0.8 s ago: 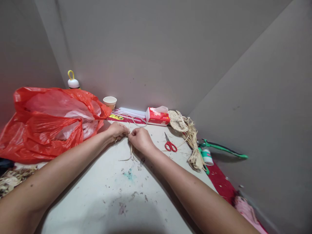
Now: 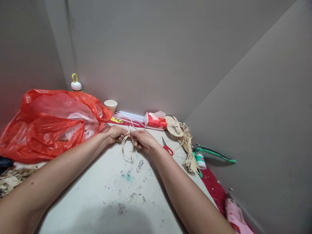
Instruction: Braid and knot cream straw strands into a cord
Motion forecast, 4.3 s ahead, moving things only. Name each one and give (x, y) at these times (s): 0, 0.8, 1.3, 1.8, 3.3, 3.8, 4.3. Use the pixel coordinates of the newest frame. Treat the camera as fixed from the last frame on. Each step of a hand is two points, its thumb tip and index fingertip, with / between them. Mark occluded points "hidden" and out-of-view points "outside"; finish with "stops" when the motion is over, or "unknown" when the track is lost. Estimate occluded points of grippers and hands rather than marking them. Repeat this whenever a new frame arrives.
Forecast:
left hand: (130, 136)/(130, 134) (128, 138)/(130, 137) (128, 138)/(127, 139) (134, 151)/(134, 153) (131, 138)/(128, 139) (131, 137)/(130, 140) (131, 138)/(127, 139)
right hand: (132, 132)/(131, 136) (129, 138)/(132, 140) (128, 136)/(131, 138) (130, 137)/(133, 137) (131, 140)/(133, 142) (134, 139)/(135, 142) (126, 147)/(126, 149)

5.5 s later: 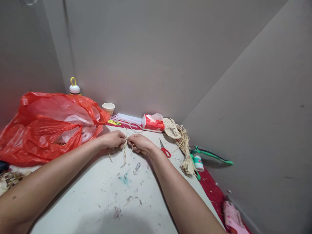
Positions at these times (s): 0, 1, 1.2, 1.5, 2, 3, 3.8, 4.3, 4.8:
left hand: (127, 143)/(124, 145) (130, 145)/(130, 148) (121, 133)/(121, 134) (127, 141)/(126, 145) (126, 140)/(124, 145) (128, 142)/(120, 142) (124, 142)/(122, 144) stops
right hand: (127, 141)/(130, 143) (127, 142)/(131, 142) (127, 141)/(127, 142) (127, 142)/(129, 143) (127, 144)/(130, 146) (125, 147)/(123, 149) (190, 149)/(189, 152) (177, 153)/(173, 153) (215, 122)/(206, 127)

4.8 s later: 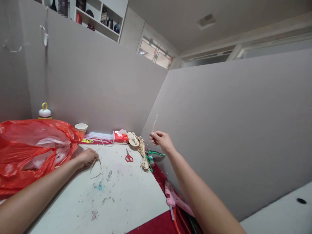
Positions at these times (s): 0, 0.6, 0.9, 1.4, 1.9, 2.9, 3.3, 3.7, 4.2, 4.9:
single cream straw strand: (154, 126) (134, 149) (122, 163) (99, 191) (99, 191) (88, 172) (84, 176) (85, 177) (88, 179) (86, 180)
right hand: (151, 133)/(149, 137) (123, 162)/(114, 158) (112, 172)/(103, 157) (135, 146)/(137, 150) (125, 170)/(123, 170) (99, 160)/(95, 162) (100, 154)/(101, 153) (99, 156)/(101, 158) stops

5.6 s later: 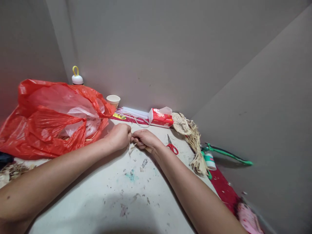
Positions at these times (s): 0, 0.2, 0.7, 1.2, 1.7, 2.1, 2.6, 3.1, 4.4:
cream straw braid: (132, 143) (135, 139) (133, 136) (134, 140) (137, 139) (137, 140) (138, 142) (137, 140) (130, 139)
left hand: (130, 135)/(129, 139) (130, 140)/(132, 142) (134, 151)/(137, 150) (129, 130)/(129, 131) (135, 138)/(135, 139) (133, 134)/(131, 139) (136, 136)/(133, 139) stops
right hand: (133, 137)/(134, 138) (135, 136)/(139, 137) (132, 136)/(138, 138) (135, 136)/(141, 138) (135, 136)/(138, 138) (135, 136)/(138, 138) (135, 136)/(140, 139) (136, 140)/(142, 144) (119, 170)/(122, 173)

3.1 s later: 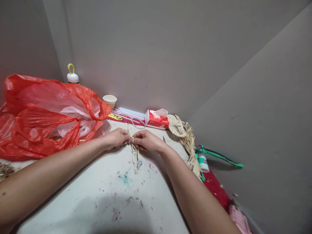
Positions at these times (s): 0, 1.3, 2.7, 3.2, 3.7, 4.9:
cream straw braid: (132, 142) (125, 140) stops
right hand: (131, 141)/(137, 146) (112, 173)/(115, 175) (205, 153)/(201, 153) (199, 145)/(203, 147) (201, 153)/(203, 157) (183, 164)/(179, 164)

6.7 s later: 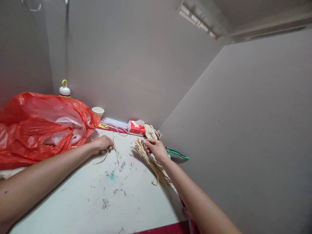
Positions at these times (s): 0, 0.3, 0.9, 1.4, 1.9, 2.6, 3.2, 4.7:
cream straw braid: (114, 147) (114, 146) (113, 146) (114, 146) (113, 146) (108, 137) (108, 137) (111, 145)
bundle of cream straw strands: (150, 161) (159, 157) (167, 159) (152, 170) (140, 171) (99, 163) (97, 164) (139, 166)
right hand: (143, 141)/(143, 144) (151, 138)/(151, 139) (162, 137)/(163, 138) (153, 150)/(153, 153) (134, 152)/(138, 154) (111, 150)/(113, 155) (121, 139)/(121, 146) (143, 143)/(146, 145)

